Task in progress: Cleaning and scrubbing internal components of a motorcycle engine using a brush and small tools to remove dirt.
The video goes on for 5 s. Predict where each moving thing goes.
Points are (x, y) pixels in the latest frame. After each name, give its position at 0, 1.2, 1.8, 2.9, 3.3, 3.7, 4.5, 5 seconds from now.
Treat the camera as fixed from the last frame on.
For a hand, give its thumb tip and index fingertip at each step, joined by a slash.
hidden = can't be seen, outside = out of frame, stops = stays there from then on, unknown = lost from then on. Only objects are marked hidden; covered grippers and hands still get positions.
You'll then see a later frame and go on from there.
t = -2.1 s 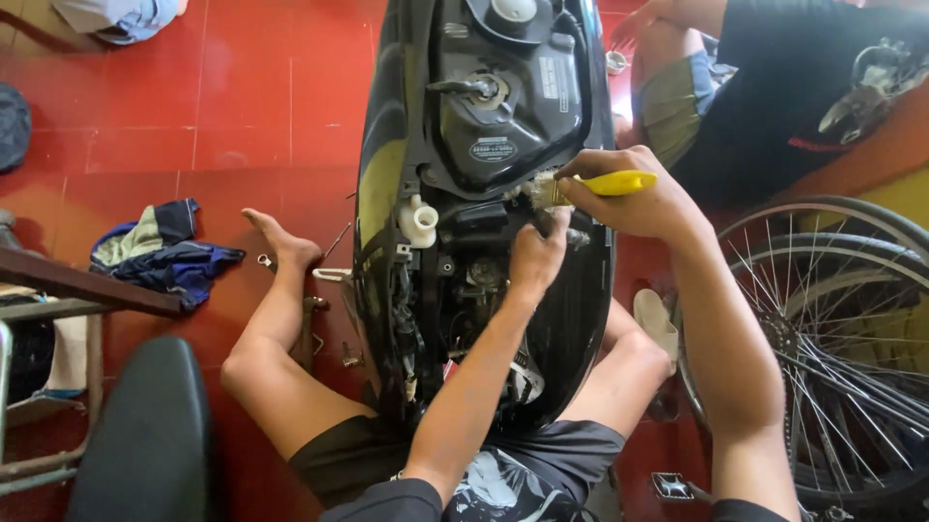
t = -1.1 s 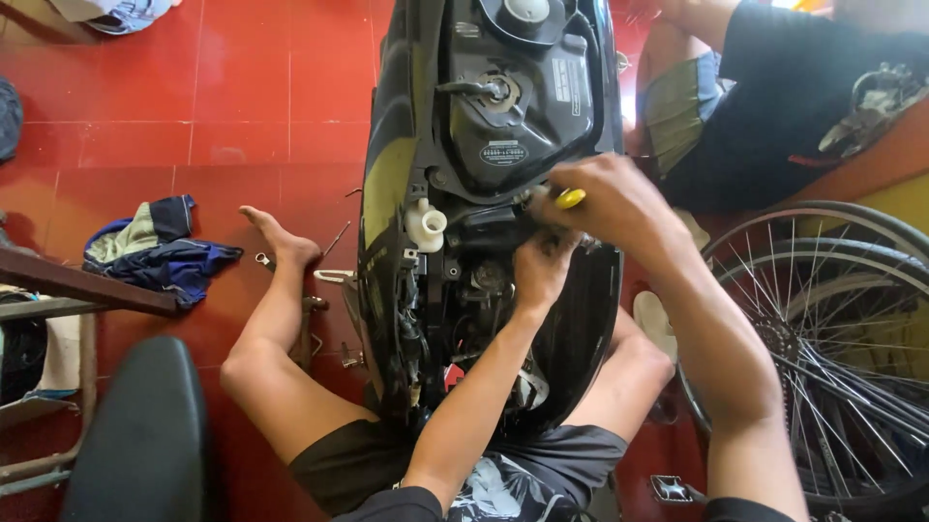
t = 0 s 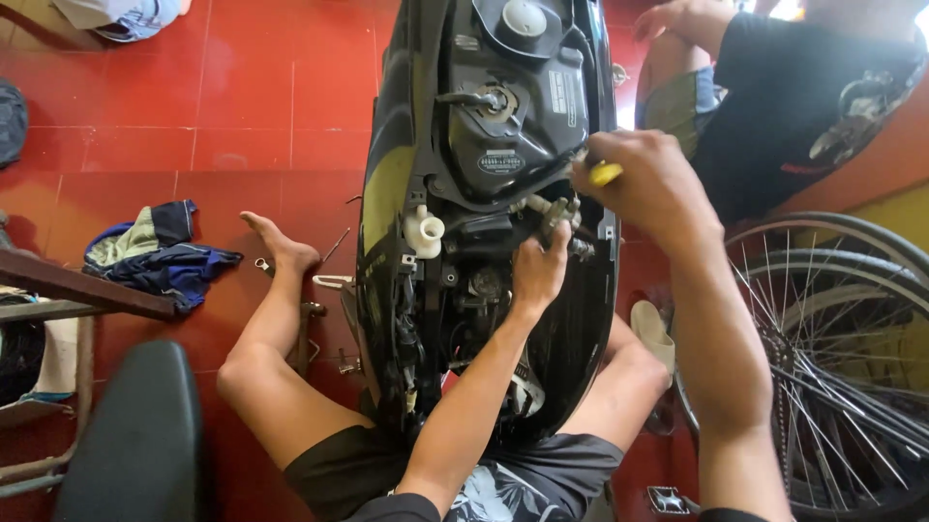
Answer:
yellow-handled paintbrush: (592, 171) (652, 174) (632, 252) (560, 308) (564, 310) (567, 309) (556, 305) (585, 310)
left hand: (572, 219)/(564, 250) (564, 222)/(551, 253) (548, 226)/(544, 256) (571, 215)/(562, 213) (563, 221)/(563, 209) (560, 225)/(563, 209) (565, 221)/(566, 204) (562, 218)/(571, 205)
right hand: (563, 191)/(572, 176) (612, 163)/(626, 160) (635, 231)/(631, 223) (550, 296)/(560, 287) (555, 288)/(560, 276) (560, 299)/(565, 291) (550, 287)/(561, 273) (571, 289)/(577, 281)

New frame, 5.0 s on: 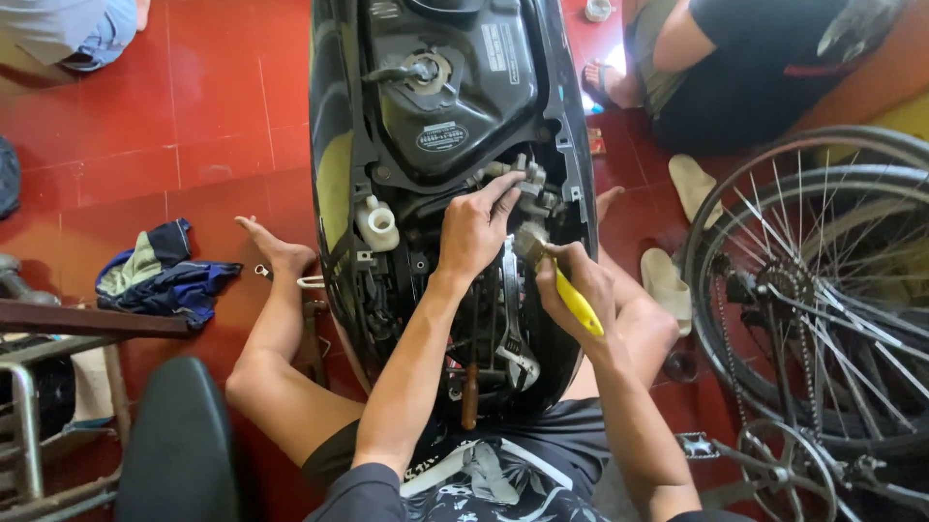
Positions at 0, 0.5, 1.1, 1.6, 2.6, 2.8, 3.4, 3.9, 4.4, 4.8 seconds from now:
yellow-handled paintbrush: (560, 281) (552, 279) (575, 255) (544, 253) (548, 262) (550, 260) (546, 258) (545, 260) (548, 260) (550, 244)
left hand: (516, 188)/(525, 172) (497, 208)/(508, 198) (534, 205)/(514, 177) (538, 202)/(539, 179) (547, 232)/(556, 213) (546, 221)/(554, 216) (541, 212)/(542, 212) (535, 217)/(543, 203) (540, 218)/(540, 205) (519, 213)/(540, 205)
right hand: (543, 261)/(548, 252) (542, 267)/(544, 265) (561, 251)/(566, 225) (559, 211)/(535, 236) (569, 232)/(551, 230) (566, 228)/(551, 226) (560, 225)/(544, 235) (555, 224)/(538, 233) (572, 223)/(544, 235) (568, 204)/(541, 230)

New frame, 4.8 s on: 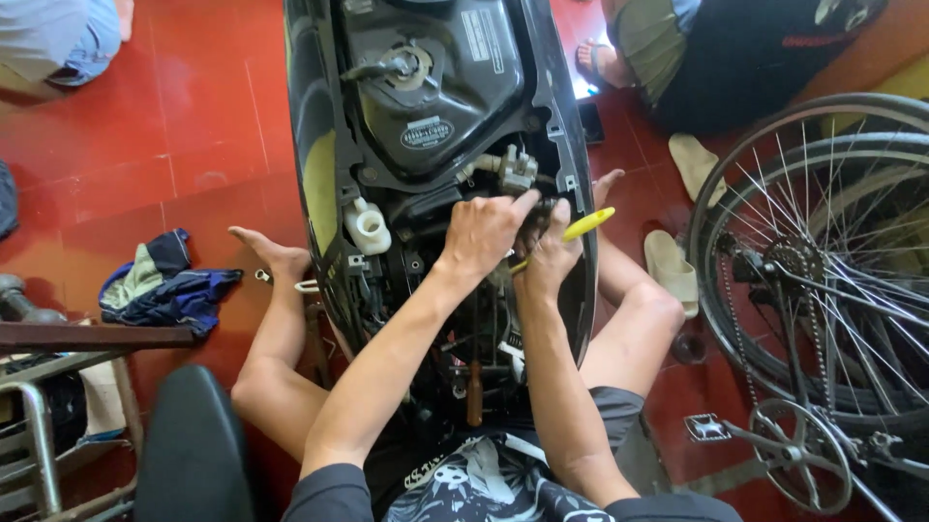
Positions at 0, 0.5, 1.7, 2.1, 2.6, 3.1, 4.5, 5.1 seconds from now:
yellow-handled paintbrush: (552, 242) (545, 247) (551, 254) (550, 254) (547, 256) (548, 253) (531, 256) (548, 256)
left hand: (519, 211)/(540, 202) (516, 213)/(540, 199) (534, 217)/(541, 202) (511, 203)/(501, 162) (512, 200)/(504, 162) (513, 199)/(504, 163) (515, 202)/(515, 160) (512, 199)/(513, 160)
right hand: (569, 200)/(542, 227) (556, 201)/(530, 217) (575, 213)/(548, 238) (575, 212)/(550, 241) (566, 206)/(549, 242) (565, 209)/(541, 236) (564, 214)/(528, 240) (579, 215)/(541, 234)

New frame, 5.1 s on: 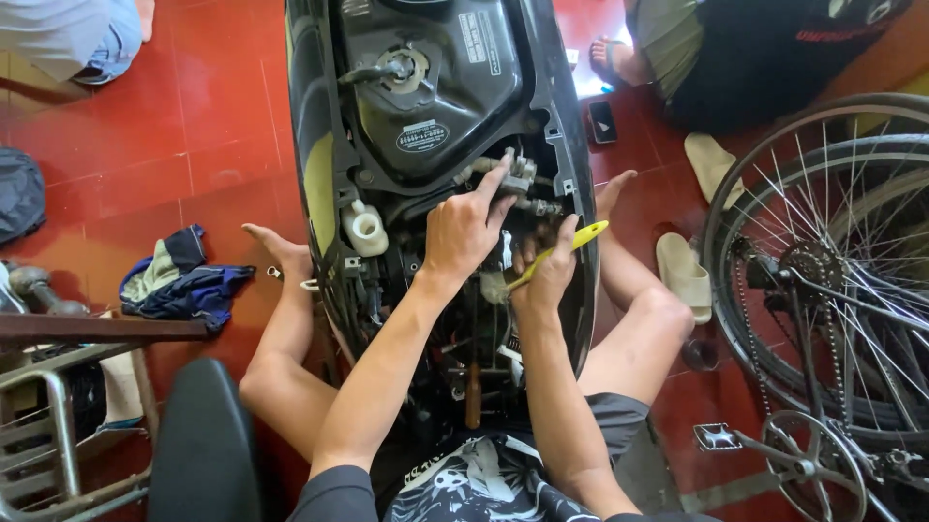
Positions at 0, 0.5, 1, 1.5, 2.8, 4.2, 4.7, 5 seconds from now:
left hand: (507, 200)/(508, 160) (511, 210)/(515, 157) (512, 208)/(515, 158) (509, 207)/(508, 158) (526, 206)/(518, 230) stops
right hand: (576, 216)/(537, 235) (571, 209)/(542, 227) (560, 210)/(528, 228) (550, 216)/(528, 234) (538, 213)/(521, 242) (533, 213)/(522, 244) (537, 215)/(525, 248) (540, 218)/(521, 245)

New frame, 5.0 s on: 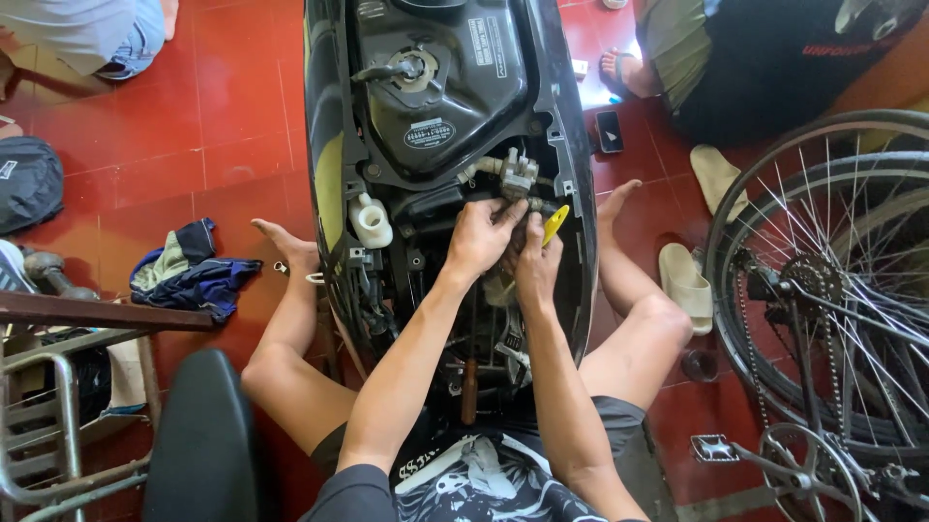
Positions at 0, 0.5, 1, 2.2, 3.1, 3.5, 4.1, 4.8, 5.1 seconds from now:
yellow-handled paintbrush: (531, 252) (533, 251) (542, 272) (594, 186) (542, 190) (567, 186) (575, 204) (581, 239) (580, 243)
left hand: (527, 205)/(521, 231) (531, 201)/(526, 222) (539, 206)/(535, 225) (512, 208)/(498, 186) (521, 185)/(518, 158) (524, 185)/(520, 172) (525, 185)/(515, 171) (527, 188)/(519, 172) (532, 184)/(521, 166)
right hand: (540, 215)/(520, 241) (540, 212)/(522, 231) (548, 235)/(525, 252) (573, 175)/(569, 175) (536, 197)/(533, 182) (538, 182)/(526, 172) (546, 207)/(548, 189) (556, 224)/(553, 209) (558, 219)/(553, 201)

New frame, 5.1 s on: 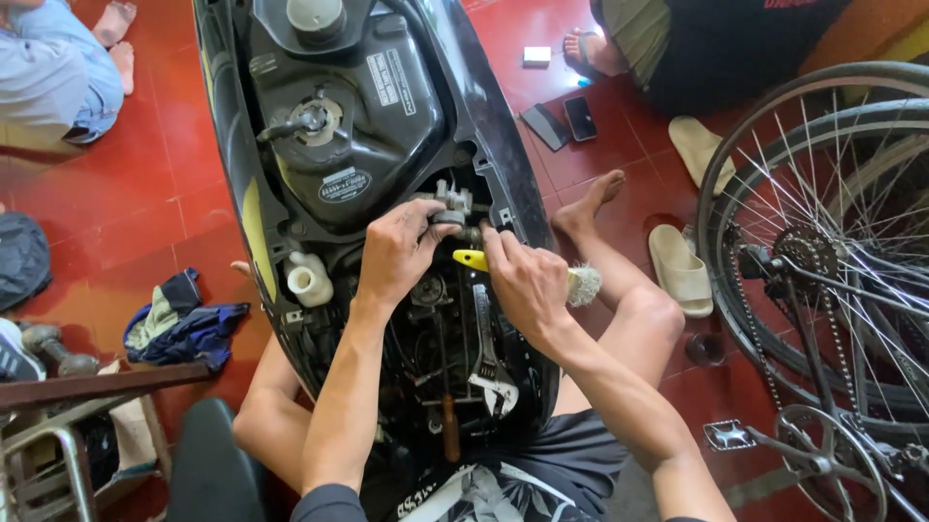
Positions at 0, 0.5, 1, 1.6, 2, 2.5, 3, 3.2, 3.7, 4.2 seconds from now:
yellow-handled paintbrush: (527, 273) (529, 273) (484, 321) (484, 331) stops
small silver bolt: hidden hidden (430, 297) (431, 308) (430, 308) (433, 312) (437, 316) (431, 316) (441, 312) (450, 316)
left hand: (462, 221)/(447, 204) (420, 229)/(419, 208) (396, 270)/(411, 263) (432, 308)/(436, 302) (406, 301)/(426, 343) (413, 304)/(434, 350) (434, 312)/(435, 301) (429, 309)/(433, 297) (420, 307)/(435, 302) (434, 313)/(444, 303)
right hand: (501, 249)/(491, 232) (497, 261)/(481, 231) (445, 302)/(443, 304) (453, 306)/(443, 293) (445, 315)/(434, 291) (449, 307)/(434, 299) (443, 307)/(434, 293) (446, 317)/(436, 301) (446, 309)/(431, 299) (455, 312)/(441, 303)

